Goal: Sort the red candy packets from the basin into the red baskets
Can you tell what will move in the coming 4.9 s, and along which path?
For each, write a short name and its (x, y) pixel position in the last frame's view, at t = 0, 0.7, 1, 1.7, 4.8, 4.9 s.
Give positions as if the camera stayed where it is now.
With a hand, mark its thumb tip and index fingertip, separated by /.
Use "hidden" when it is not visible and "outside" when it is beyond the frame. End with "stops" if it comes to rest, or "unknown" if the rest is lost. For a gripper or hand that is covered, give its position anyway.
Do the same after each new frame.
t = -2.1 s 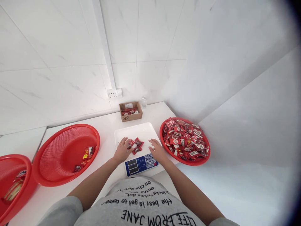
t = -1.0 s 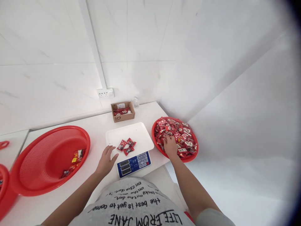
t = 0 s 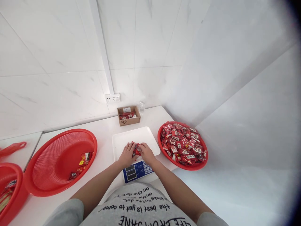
red plastic mesh basket: (8, 191) (8, 191) (8, 191) (8, 191) hidden (2, 183)
right hand: (142, 152)/(137, 146) (139, 156)/(134, 151) (137, 158)/(132, 154) (148, 154)/(144, 150) (165, 156)/(164, 150) (165, 156)/(165, 150)

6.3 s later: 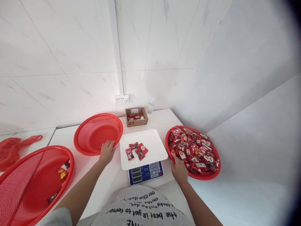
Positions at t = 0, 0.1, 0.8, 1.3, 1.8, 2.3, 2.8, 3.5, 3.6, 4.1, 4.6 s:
handful of red candy packets: (139, 150) (139, 150) (139, 150) (142, 150) (138, 146) (102, 130) (103, 146) stops
red and black candy packet: (130, 154) (130, 154) (114, 136) (110, 142) (110, 142) (110, 142) hidden hidden hidden hidden hidden
left hand: (115, 146)/(115, 143) (124, 147)/(124, 142) (118, 135)/(115, 129) (146, 156)/(146, 149) (139, 145)/(138, 146) (101, 126)/(103, 127) (116, 138)/(112, 133) (128, 162)/(127, 154) (128, 162)/(128, 155) (127, 161)/(126, 154) (130, 158)/(129, 151)
right hand: (173, 161)/(173, 155) (173, 161)/(172, 155) (173, 162)/(173, 155) (173, 161)/(172, 154) (173, 162)/(172, 155) (173, 161)/(172, 155) (173, 161)/(172, 154) (178, 158)/(175, 154) (180, 152)/(178, 147) (175, 135)/(176, 130) (185, 156)/(178, 150)

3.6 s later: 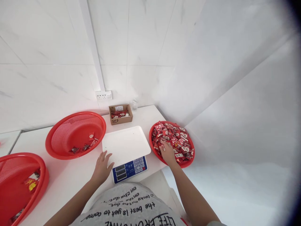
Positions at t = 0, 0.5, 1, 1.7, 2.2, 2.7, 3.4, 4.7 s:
long red candy packet: hidden hidden hidden hidden hidden (175, 137) (118, 153) (126, 145)
left hand: (111, 161)/(111, 155) (110, 160)/(109, 153) (113, 157)/(112, 151) (108, 157)/(106, 151) (114, 155)/(112, 149) (116, 155)/(115, 149) (124, 151)/(123, 152) (127, 163)/(129, 156)
right hand: (161, 146)/(160, 142) (158, 130)/(159, 125) (166, 149)/(160, 144) (158, 128)/(157, 126) (170, 143)/(167, 140) (176, 139)/(176, 137) (133, 149)/(133, 156) (157, 161)/(154, 157)

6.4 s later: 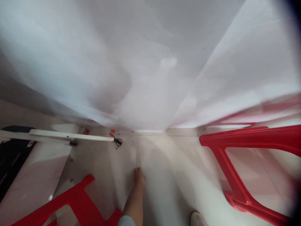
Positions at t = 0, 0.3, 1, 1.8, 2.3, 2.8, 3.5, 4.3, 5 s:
small red candy packet: (138, 170) (168, 210) hidden hidden hidden hidden hidden hidden hidden
left hand: (145, 174)/(147, 170) (169, 210)/(171, 211) unknown

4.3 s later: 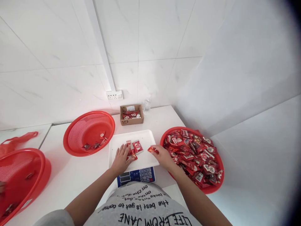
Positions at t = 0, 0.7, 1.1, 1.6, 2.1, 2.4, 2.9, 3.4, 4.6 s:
red and orange candy packet: (152, 149) (143, 155) stops
left hand: (132, 157)/(130, 146) (123, 153)/(125, 143) (133, 158)/(137, 147) (132, 163)/(134, 156) (130, 161)/(131, 153) (129, 160)/(130, 152) (130, 160)/(131, 152) (130, 159)/(131, 152) (130, 162)/(129, 151)
right hand: (153, 151)/(150, 146) (167, 149)/(164, 144) (171, 150)/(169, 144) (169, 160)/(166, 154) (180, 147)/(175, 144) (178, 166)/(173, 151) (188, 148)/(185, 144) (193, 145)/(191, 144) (154, 144)/(153, 138)

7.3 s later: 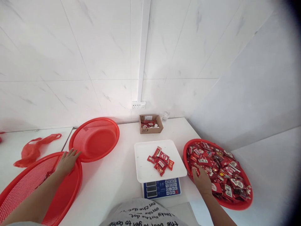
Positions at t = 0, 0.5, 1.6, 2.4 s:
red plastic mesh basket: (94, 139) (110, 144) (114, 147) (114, 147)
small red candy packet: (151, 159) (151, 159) (141, 152) (121, 154)
left hand: (74, 163)/(82, 152) (119, 162)/(120, 157) (139, 155)/(141, 153) (159, 158)/(157, 158)
right hand: (193, 168)/(193, 166) (194, 167)/(193, 162) (160, 165)/(157, 157) (163, 154)/(160, 149)

